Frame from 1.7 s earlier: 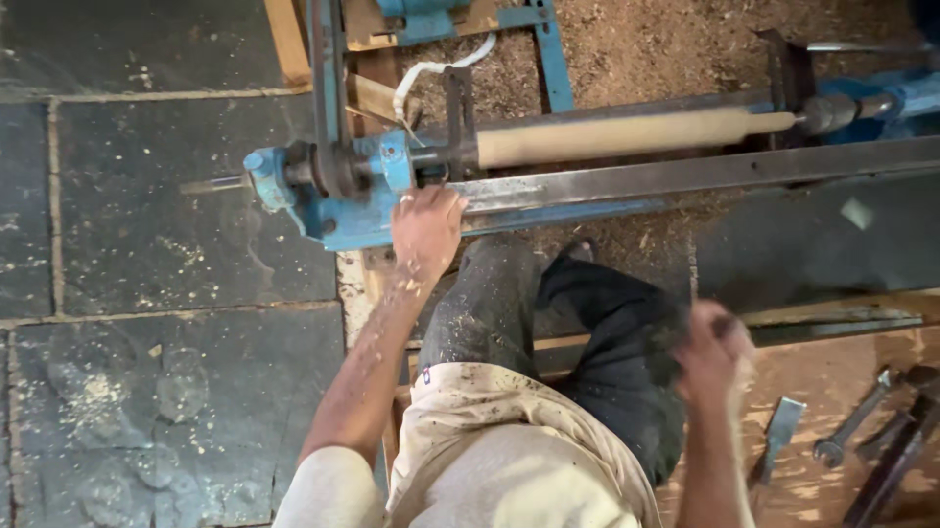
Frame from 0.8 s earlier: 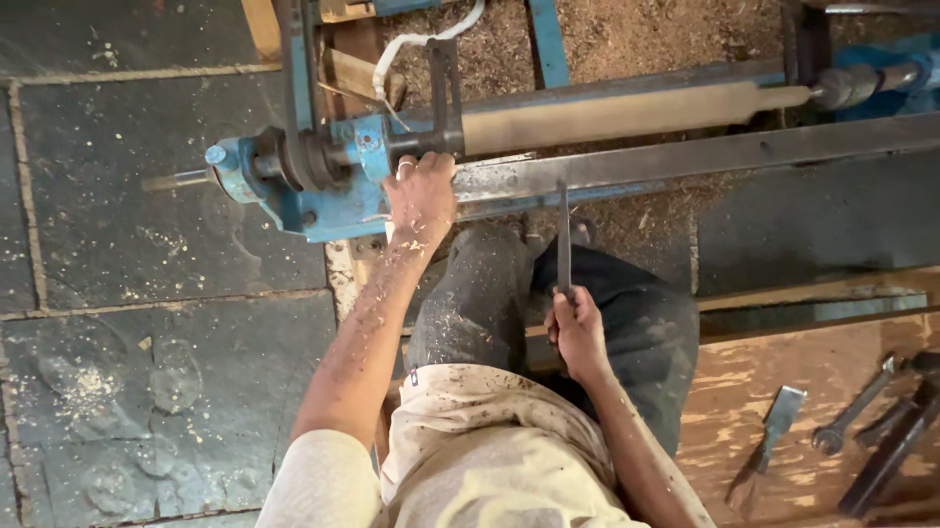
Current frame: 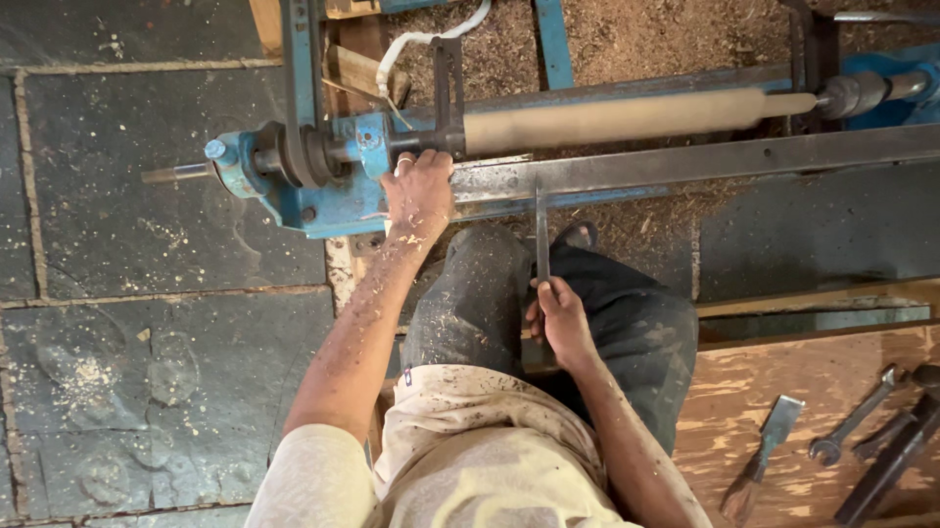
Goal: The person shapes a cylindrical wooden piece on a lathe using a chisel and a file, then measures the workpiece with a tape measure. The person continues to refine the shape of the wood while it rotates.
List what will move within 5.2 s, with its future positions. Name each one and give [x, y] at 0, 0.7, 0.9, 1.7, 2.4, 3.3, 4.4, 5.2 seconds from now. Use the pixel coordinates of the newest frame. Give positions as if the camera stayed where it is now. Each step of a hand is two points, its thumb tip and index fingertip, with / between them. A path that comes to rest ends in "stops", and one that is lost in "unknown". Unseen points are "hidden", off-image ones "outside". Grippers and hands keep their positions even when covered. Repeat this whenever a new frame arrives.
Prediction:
right hand: [543, 284]/[531, 287] [541, 284]/[529, 278] [540, 284]/[528, 277] [538, 284]/[527, 279] [539, 284]/[541, 257] stops

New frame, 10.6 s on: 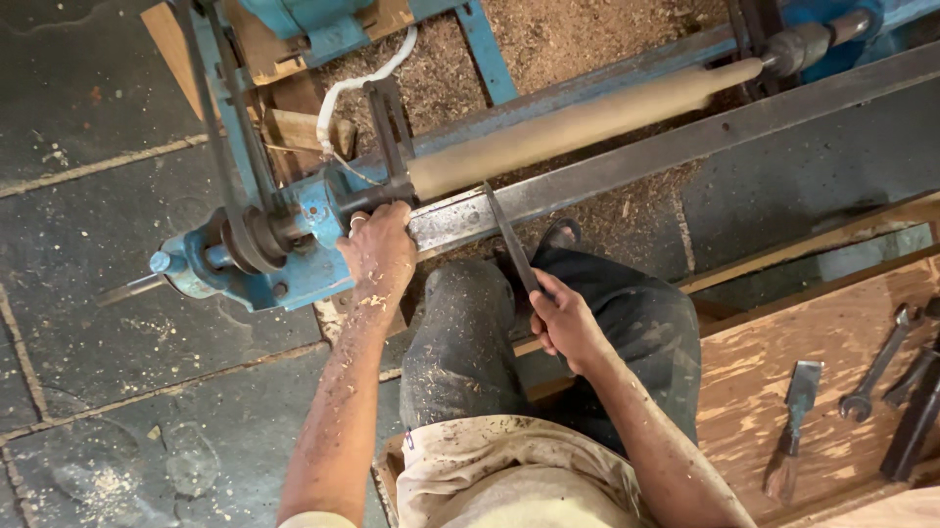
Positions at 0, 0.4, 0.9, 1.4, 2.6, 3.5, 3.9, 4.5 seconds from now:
long dark metal turning chisel: [521, 264] [523, 264] [657, 314] [836, 465] [515, 268] [517, 274] [514, 269] [519, 264]
white and green tape measure: [433, 207] [459, 279] [602, 394] [729, 445] stops
left hand: [392, 235]/[403, 221] [436, 296]/[439, 292] [624, 371]/[620, 387] [768, 406]/[770, 397] [494, 238]/[521, 210] [491, 242]/[510, 211] [485, 242]/[503, 210] [483, 239]/[498, 208]
right hand: [533, 295]/[524, 272] [536, 295]/[526, 272] [641, 371]/[646, 376] [791, 492]/[784, 495] [516, 301]/[515, 268] [523, 301]/[517, 268] [523, 298]/[515, 266] [533, 292]/[523, 260]

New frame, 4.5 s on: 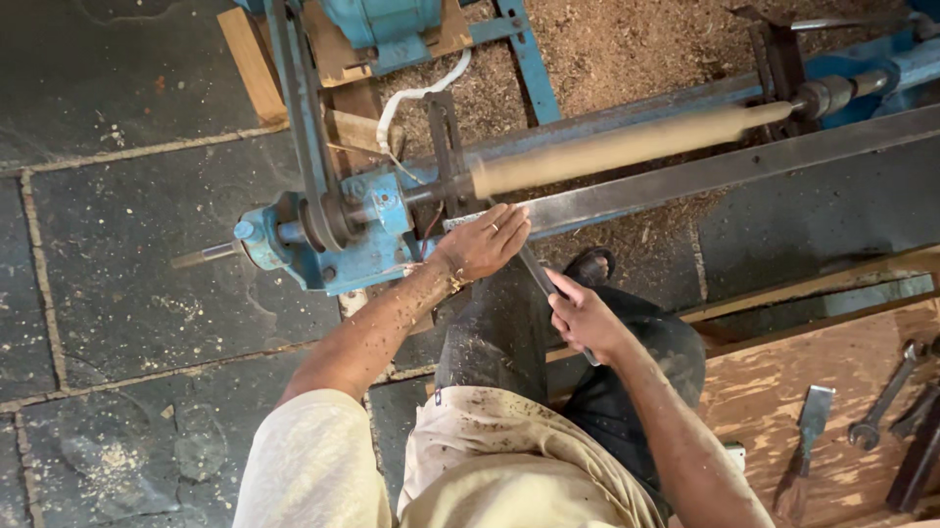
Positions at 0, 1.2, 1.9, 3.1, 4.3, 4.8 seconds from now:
long dark metal turning chisel: [539, 274] [536, 273] [533, 279] [525, 277] [534, 273] [518, 278]
right hand: [551, 300]/[543, 271] [550, 300]/[540, 272] [538, 304]/[533, 274] [526, 309]/[526, 282] [546, 299]/[540, 271] [517, 307]/[518, 279]

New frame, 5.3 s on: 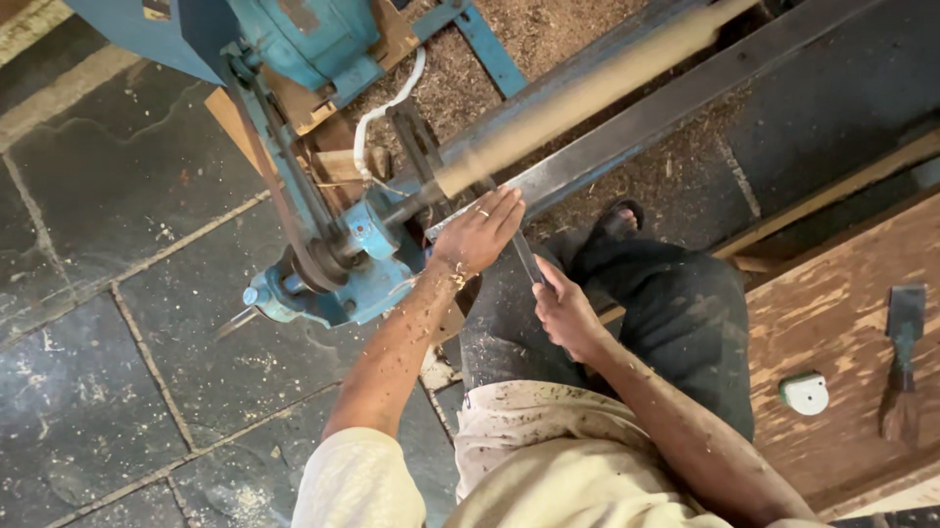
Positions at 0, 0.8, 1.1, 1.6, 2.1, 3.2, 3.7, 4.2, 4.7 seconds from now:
right hand: [534, 289]/[529, 260] [544, 272]/[532, 247] [535, 280]/[525, 252] [526, 286]/[524, 256] [533, 283]/[527, 253] [527, 283]/[522, 253] [524, 285]/[524, 255] [529, 281]/[525, 251] [541, 273]/[531, 246]

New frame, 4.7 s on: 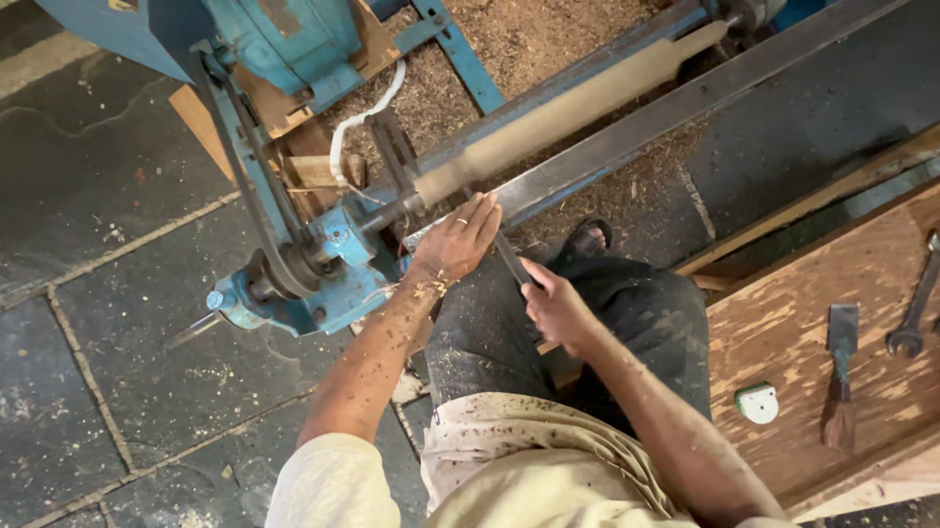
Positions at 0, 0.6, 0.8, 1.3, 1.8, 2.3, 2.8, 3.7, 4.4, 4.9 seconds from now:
right hand: [524, 287]/[514, 260] [509, 295]/[507, 266] [506, 299]/[506, 270] [507, 297]/[508, 265] [508, 296]/[507, 265] [513, 293]/[510, 262] [508, 296]/[508, 267] [512, 296]/[512, 266] [518, 300]/[515, 268] [527, 295]/[522, 266]

